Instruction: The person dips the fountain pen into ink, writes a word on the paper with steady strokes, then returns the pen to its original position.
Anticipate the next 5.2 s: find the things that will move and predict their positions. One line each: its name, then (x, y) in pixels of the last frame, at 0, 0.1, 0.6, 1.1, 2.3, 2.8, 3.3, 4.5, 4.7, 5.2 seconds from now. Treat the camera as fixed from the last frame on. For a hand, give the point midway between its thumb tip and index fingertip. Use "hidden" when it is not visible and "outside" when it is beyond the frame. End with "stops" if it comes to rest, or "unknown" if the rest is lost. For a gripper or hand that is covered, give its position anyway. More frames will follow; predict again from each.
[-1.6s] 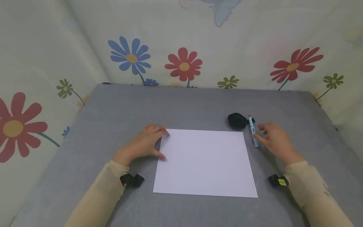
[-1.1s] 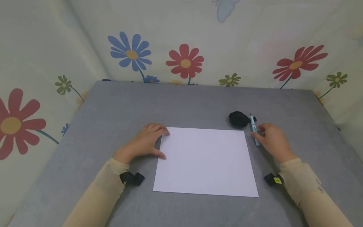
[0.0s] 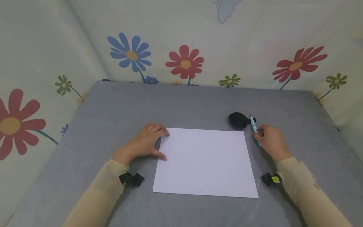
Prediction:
light blue fountain pen: (255, 130) (256, 129) (261, 124) (267, 117) (277, 111) (275, 110) (274, 110) (257, 117) stops
right hand: (251, 133) (252, 132) (258, 128) (264, 120) (272, 108) (269, 107) (267, 108) (250, 116) stops

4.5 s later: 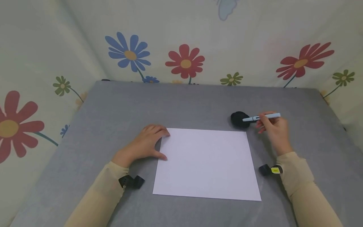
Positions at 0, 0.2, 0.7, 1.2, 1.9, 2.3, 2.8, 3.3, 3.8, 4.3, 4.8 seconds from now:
light blue fountain pen: (260, 117) (259, 118) (259, 118) (259, 118) (261, 117) (261, 117) (263, 116) (263, 114) (263, 115) (260, 115) (252, 118)
right hand: (253, 116) (253, 116) (253, 117) (254, 116) (255, 114) (255, 114) (256, 114) (254, 112) (252, 113) (246, 113) (237, 117)

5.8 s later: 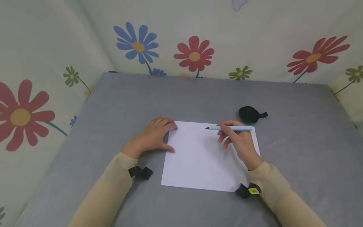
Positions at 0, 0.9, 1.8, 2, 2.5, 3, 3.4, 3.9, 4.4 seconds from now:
light blue fountain pen: (229, 128) (224, 133) (222, 135) (222, 135) (222, 135) (222, 135) stops
right hand: (215, 127) (210, 132) (209, 134) (208, 135) (208, 135) (209, 135) stops

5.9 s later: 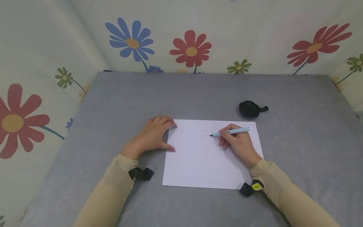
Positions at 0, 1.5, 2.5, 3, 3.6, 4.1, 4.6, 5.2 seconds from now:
light blue fountain pen: (230, 132) (239, 132) (242, 133) (244, 133) (243, 131) (238, 130) (231, 130) (231, 130)
right hand: (215, 132) (224, 132) (228, 132) (228, 132) (227, 130) (221, 128) (215, 128) (216, 129)

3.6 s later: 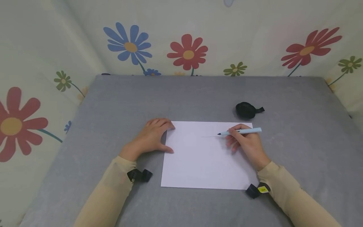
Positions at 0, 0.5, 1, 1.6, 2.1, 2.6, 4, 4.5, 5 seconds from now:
light blue fountain pen: (239, 132) (235, 130) (228, 131) (228, 131) (227, 131) (227, 132) (227, 133) stops
right hand: (224, 131) (218, 129) (212, 129) (213, 130) (213, 130) (212, 131) (212, 133) (211, 135) (211, 136)

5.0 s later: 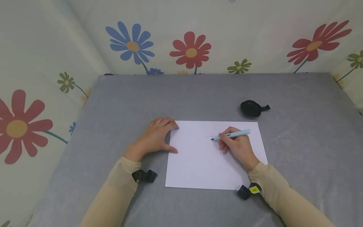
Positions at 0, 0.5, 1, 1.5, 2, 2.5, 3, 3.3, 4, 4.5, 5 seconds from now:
light blue fountain pen: (231, 135) (230, 137) (228, 139) (226, 140) (225, 140) (225, 140) (226, 139) (229, 135) (232, 132) stops
right hand: (215, 136) (214, 138) (212, 139) (211, 141) (210, 142) (210, 141) (211, 140) (213, 136) (216, 133) stops

